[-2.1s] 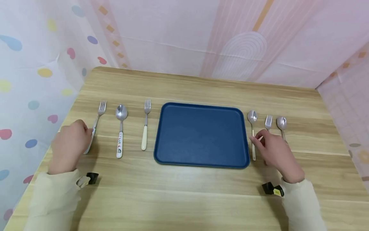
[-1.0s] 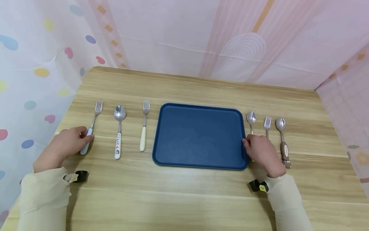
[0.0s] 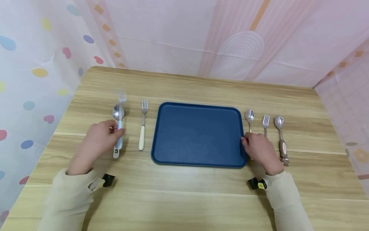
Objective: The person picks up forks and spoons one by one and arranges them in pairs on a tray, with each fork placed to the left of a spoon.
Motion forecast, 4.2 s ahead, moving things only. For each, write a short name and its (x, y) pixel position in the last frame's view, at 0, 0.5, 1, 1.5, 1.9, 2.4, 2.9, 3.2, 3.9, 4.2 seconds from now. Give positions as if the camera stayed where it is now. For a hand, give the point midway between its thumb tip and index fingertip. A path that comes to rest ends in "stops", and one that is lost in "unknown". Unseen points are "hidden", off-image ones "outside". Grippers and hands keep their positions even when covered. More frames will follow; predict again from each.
fork with light blue handle: (120, 120) (153, 120) (162, 124) (163, 128) (163, 130) stops
left hand: (113, 132) (144, 132) (154, 135) (154, 139) (154, 141) (155, 144) (156, 145) (157, 146) (152, 139) (129, 130)

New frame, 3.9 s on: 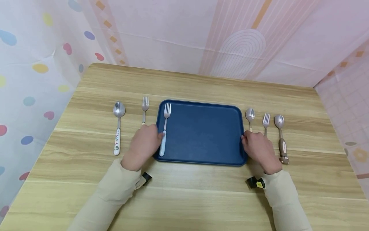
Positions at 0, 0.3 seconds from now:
left hand: (152, 137) (129, 127)

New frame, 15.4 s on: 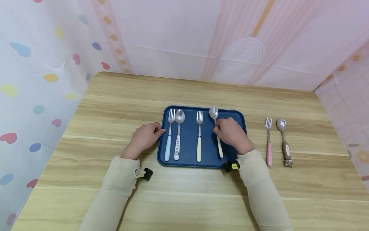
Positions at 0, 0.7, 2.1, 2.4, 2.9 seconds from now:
spoon with thin cream handle: (217, 132) (210, 134) stops
right hand: (209, 130) (203, 132) stops

